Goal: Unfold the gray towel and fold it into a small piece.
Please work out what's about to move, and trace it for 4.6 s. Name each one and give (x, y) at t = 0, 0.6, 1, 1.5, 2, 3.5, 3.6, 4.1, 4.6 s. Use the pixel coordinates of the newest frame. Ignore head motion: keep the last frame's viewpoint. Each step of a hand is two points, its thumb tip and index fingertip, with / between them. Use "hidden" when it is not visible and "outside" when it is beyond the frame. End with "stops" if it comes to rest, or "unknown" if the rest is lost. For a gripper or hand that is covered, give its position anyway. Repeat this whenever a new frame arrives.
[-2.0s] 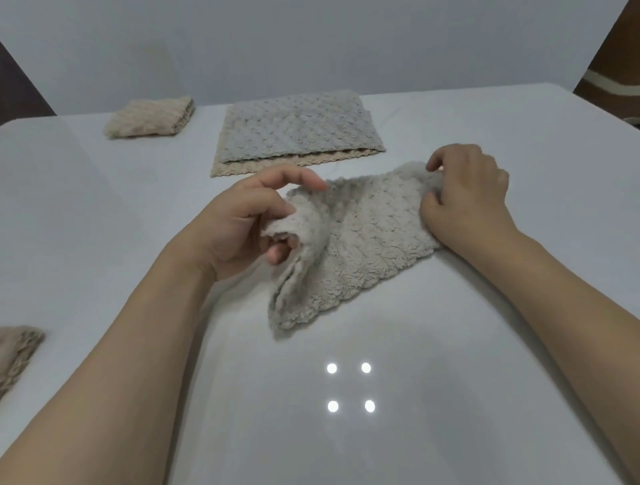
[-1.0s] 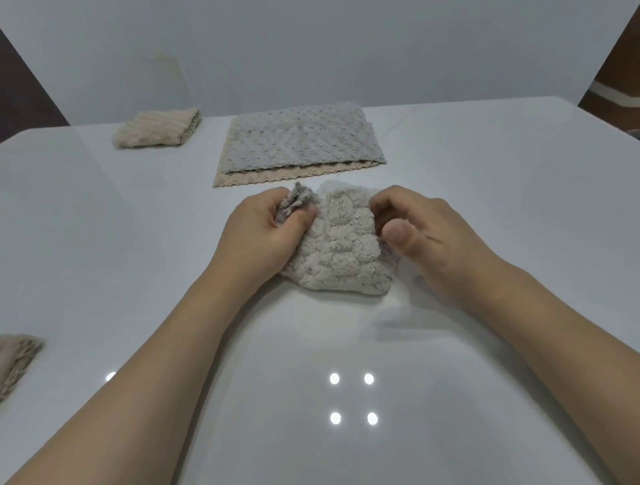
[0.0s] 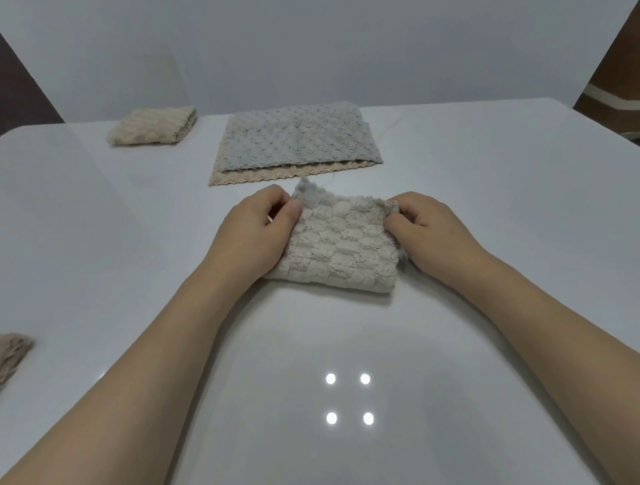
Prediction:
gray textured towel: (340, 240) (343, 249) (358, 273) (362, 276) (371, 250) (386, 228) (388, 219) (382, 217) (377, 221)
left hand: (297, 200)/(291, 219) (303, 206)/(294, 223) (326, 219)/(313, 237) (331, 218)/(321, 239) (344, 227)/(341, 228) (372, 259)/(379, 237) (406, 275)/(387, 242) (376, 258)/(361, 241) (359, 263)/(370, 245)
right hand: (389, 214)/(399, 229) (387, 206)/(383, 216) (375, 209)/(405, 246) (383, 211)/(388, 227) (387, 199)/(407, 218) (409, 186)/(422, 204) (409, 186)/(422, 204) (410, 185)/(421, 206) (419, 184)/(430, 203)

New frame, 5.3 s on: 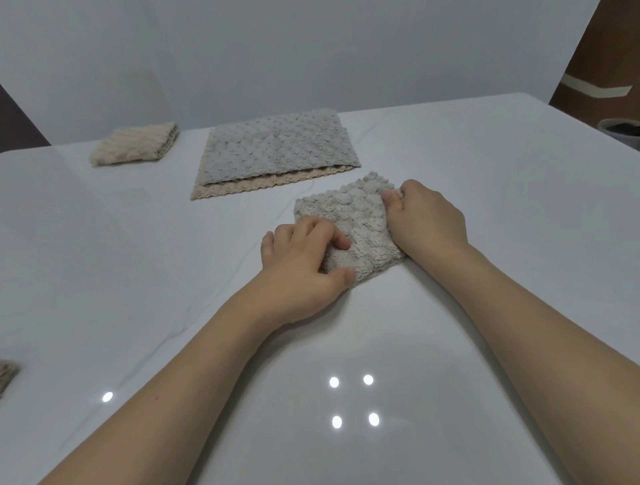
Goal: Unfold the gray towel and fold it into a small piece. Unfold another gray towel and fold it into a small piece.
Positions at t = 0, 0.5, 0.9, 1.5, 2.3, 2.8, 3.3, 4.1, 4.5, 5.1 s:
gray textured towel: (354, 224) (355, 226) (356, 229) (366, 210) (545, 175) (560, 174) (565, 169) (588, 159) stops
gray textured towel: (276, 147) (276, 147) (276, 147) (276, 147) (276, 147) (276, 147) (276, 147) (276, 147) (280, 142) (274, 118)
left hand: (351, 267)/(349, 247) (348, 266)/(350, 244) (333, 234)/(327, 199) (337, 185)/(335, 201) (540, 160)/(518, 182) (553, 158)/(533, 179) (576, 155)/(550, 174) (353, 185)/(348, 184) (262, 170)/(263, 166) (214, 116)/(216, 117)
right hand: (391, 186)/(404, 205) (391, 186)/(403, 205) (383, 182)/(394, 202) (415, 172)/(402, 183) (639, 155)/(619, 140) outside outside/(635, 152) (422, 175)/(417, 149) (337, 161)/(339, 154) (328, 121)/(326, 132)

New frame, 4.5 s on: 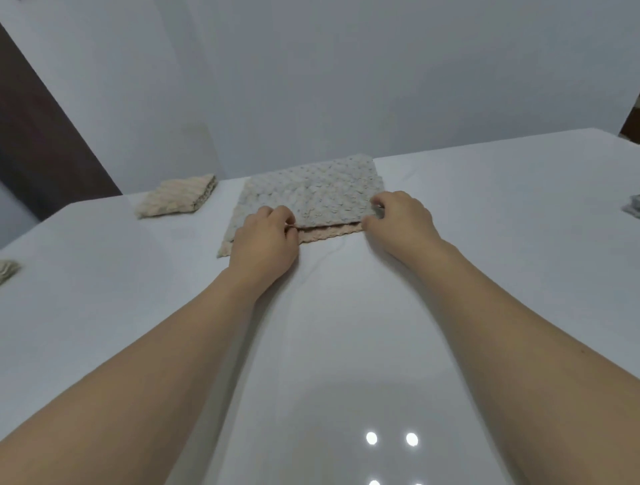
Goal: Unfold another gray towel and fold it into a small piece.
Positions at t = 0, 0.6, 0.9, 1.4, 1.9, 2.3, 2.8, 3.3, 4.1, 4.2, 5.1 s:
gray textured towel: (310, 194) (303, 176) (265, 166) outside (341, 456) (331, 414) stops
left hand: (289, 227)/(291, 221) (240, 177)/(243, 177) (152, 123)/(163, 140) outside/(2, 151) (244, 269)/(256, 281) (312, 273)/(324, 258) (258, 299)/(250, 271) (247, 364)/(229, 308) (295, 442)/(289, 364) (255, 441)/(253, 366) (280, 341)/(277, 296)
right hand: (370, 217)/(372, 207) (359, 178)/(356, 189) (347, 81)/(350, 120) (423, 22)/(417, 80) (437, 257)/(440, 278) (368, 269)/(370, 235) (425, 275)/(444, 241) (381, 349)/(402, 286) (386, 421)/(381, 352) (418, 420)/(415, 350) (409, 299)/(410, 262)

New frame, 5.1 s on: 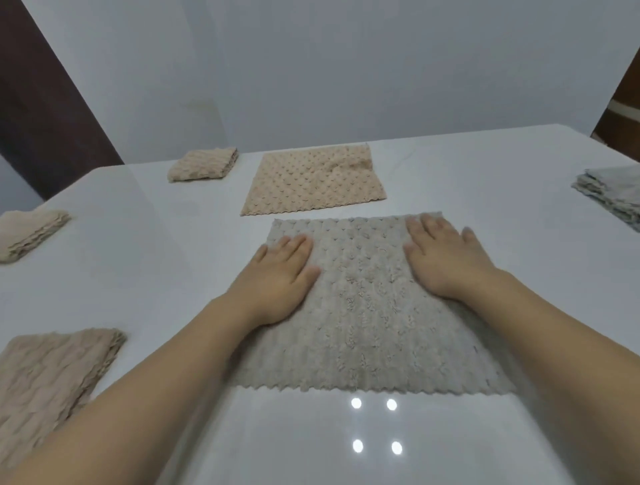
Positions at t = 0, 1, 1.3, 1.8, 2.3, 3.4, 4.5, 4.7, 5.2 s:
gray textured towel: (364, 300) (364, 300) (364, 300) (364, 300) (364, 300) (345, 290) (338, 283) (336, 280) (336, 277)
left hand: (315, 266)/(308, 239) (320, 214)/(312, 194) (307, 236)/(299, 216) (268, 269)/(257, 243) (254, 323)/(243, 280) (246, 255)/(250, 264) (253, 257)/(253, 264) (255, 251)/(256, 255) (242, 252)/(253, 252)
right hand: (410, 241)/(411, 217) (369, 214)/(375, 189) (405, 229)/(412, 209) (441, 256)/(453, 231) (475, 303)/(476, 275) (415, 225)/(413, 234) (392, 228)/(391, 234) (397, 215)/(396, 229) (412, 215)/(405, 216)

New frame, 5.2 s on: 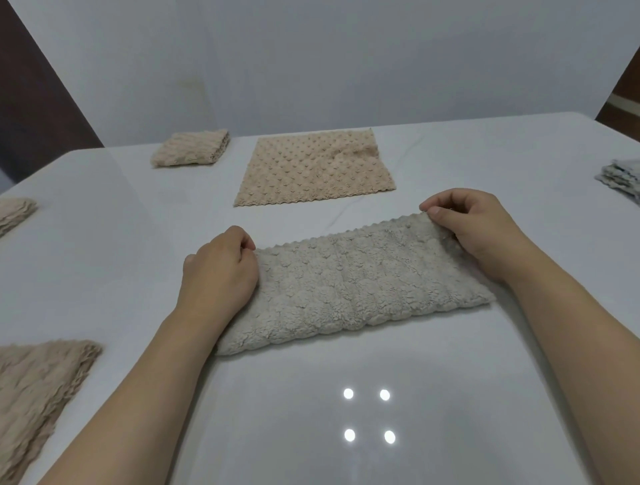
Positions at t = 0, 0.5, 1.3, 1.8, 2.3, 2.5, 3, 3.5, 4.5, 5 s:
left hand: (237, 248)/(250, 249) (243, 240)/(244, 241) (299, 285)/(284, 245) (287, 283)/(282, 249) (315, 267)/(310, 236) (284, 273)/(279, 242) (283, 274)/(278, 241) (372, 261)/(359, 229) (320, 260)/(313, 232) (321, 259)/(310, 231)
right hand: (429, 209)/(422, 210) (428, 212)/(416, 215) (372, 202)/(373, 183) (411, 252)/(406, 224) (409, 253)/(406, 224) (403, 244)/(407, 214) (399, 255)/(392, 226) (402, 253)/(397, 223) (367, 238)/(370, 216) (348, 247)/(345, 222)

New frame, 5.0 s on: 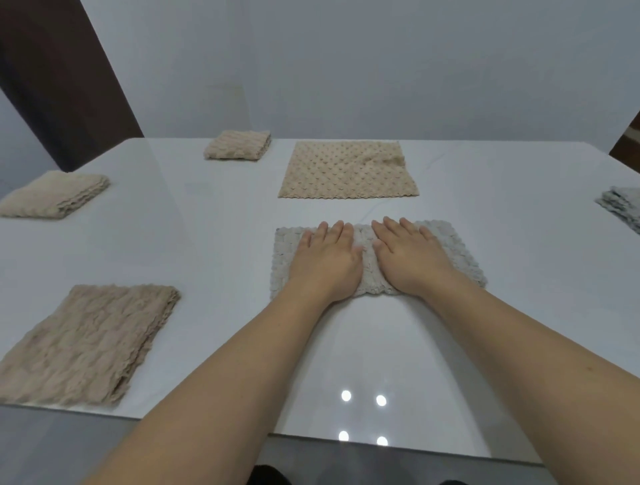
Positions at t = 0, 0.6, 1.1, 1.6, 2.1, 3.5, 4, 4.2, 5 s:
gray textured towel: (370, 259) (376, 263) (373, 302) (385, 288) (382, 284) (381, 259) (380, 258) (377, 260) (391, 230)
left hand: (355, 245)/(345, 222) (306, 263)/(293, 238) (297, 347)/(308, 330) (287, 338)/(302, 323) (306, 312)/(312, 322) (375, 202)/(357, 221) (372, 214)/(360, 224) (373, 215)/(362, 222) (380, 192)/(371, 201)
right hand: (378, 238)/(375, 218) (452, 236)/(464, 221) (375, 282)/(374, 271) (352, 374)/(361, 361) (369, 370)/(373, 353) (418, 217)/(421, 229) (412, 194)/(412, 212) (388, 201)/(400, 217) (405, 188)/(422, 212)

